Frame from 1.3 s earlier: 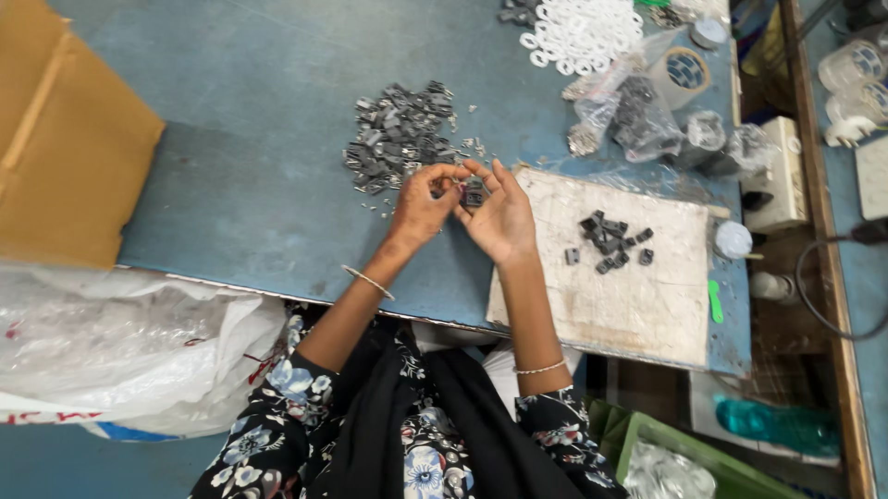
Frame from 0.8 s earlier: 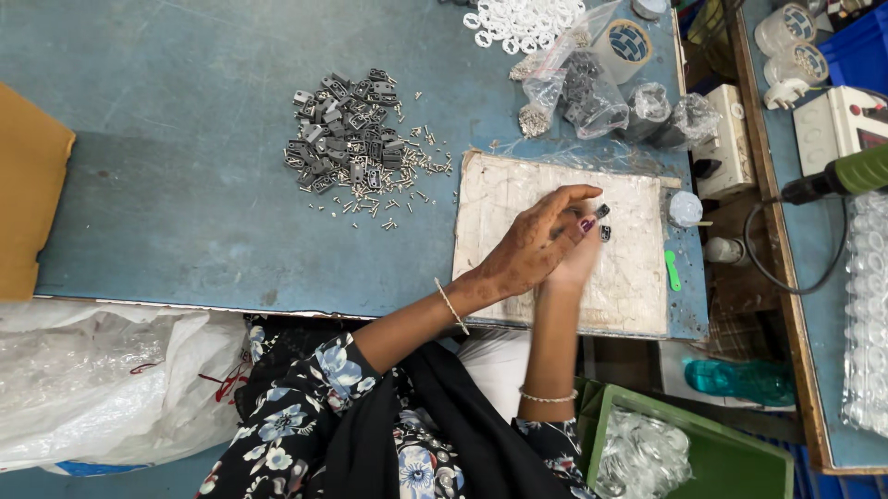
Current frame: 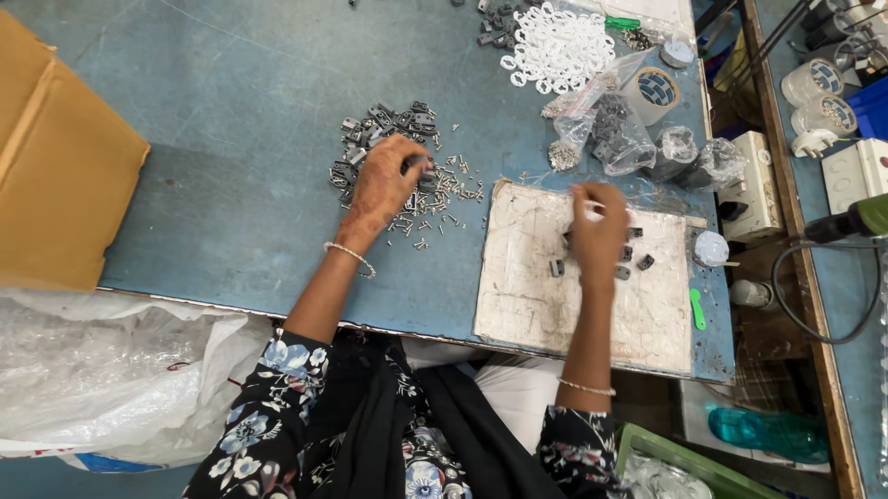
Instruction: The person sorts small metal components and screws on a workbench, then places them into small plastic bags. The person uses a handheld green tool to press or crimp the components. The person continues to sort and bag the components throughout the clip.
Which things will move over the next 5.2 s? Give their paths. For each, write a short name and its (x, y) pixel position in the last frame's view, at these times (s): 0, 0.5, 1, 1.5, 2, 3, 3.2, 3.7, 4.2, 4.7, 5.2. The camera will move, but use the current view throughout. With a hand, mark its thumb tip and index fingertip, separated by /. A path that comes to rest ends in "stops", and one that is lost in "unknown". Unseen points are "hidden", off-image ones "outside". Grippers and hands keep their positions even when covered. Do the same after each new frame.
small grey plastic connector: hidden hidden hidden hidden hidden hidden hidden (386, 183) (403, 171) (407, 173) (418, 169)
left hand: (428, 166)/(426, 156) (368, 122)/(385, 129) (394, 177)/(392, 157) (419, 167)/(415, 152) (415, 186)/(409, 163) (386, 116)/(396, 129) (404, 169)/(388, 172) (395, 197)/(382, 179) (385, 169)/(394, 174) (407, 174)/(405, 169) (406, 163)/(406, 180)
right hand: (575, 189)/(577, 187) (424, 173)/(430, 159) (428, 178)/(428, 157) (437, 152)/(433, 164) (454, 156)/(447, 162) (420, 173)/(434, 157) (417, 176)/(429, 161) (420, 167)/(427, 163) (416, 165)/(403, 159) (415, 174)/(412, 170) (423, 177)/(415, 153)

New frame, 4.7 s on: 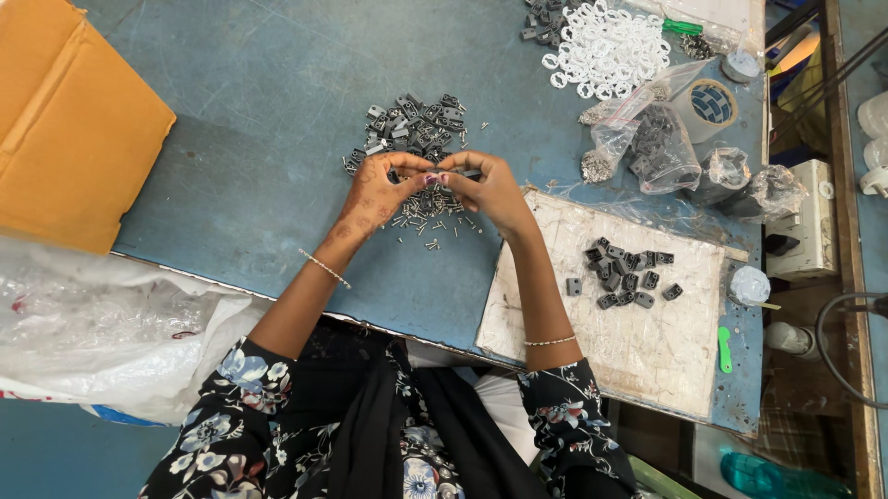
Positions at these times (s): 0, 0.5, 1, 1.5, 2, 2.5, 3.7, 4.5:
green electric screwdriver: (884, 280) (884, 280) (884, 280) outside (867, 233) (728, 174) (649, 184) (654, 189)
small grey plastic connector: (433, 173) (444, 171) (531, 220) (555, 265) (550, 268) stops
left hand: (433, 175)/(432, 168) (433, 163)/(431, 181) (525, 213)/(524, 227) (557, 261)/(547, 245) (543, 275)/(546, 262) stops
right hand: (441, 176)/(438, 171) (449, 180)/(443, 155) (567, 235)/(574, 229) outside outside (787, 242)/(713, 191) (687, 254)/(625, 214) (693, 250)/(644, 212)

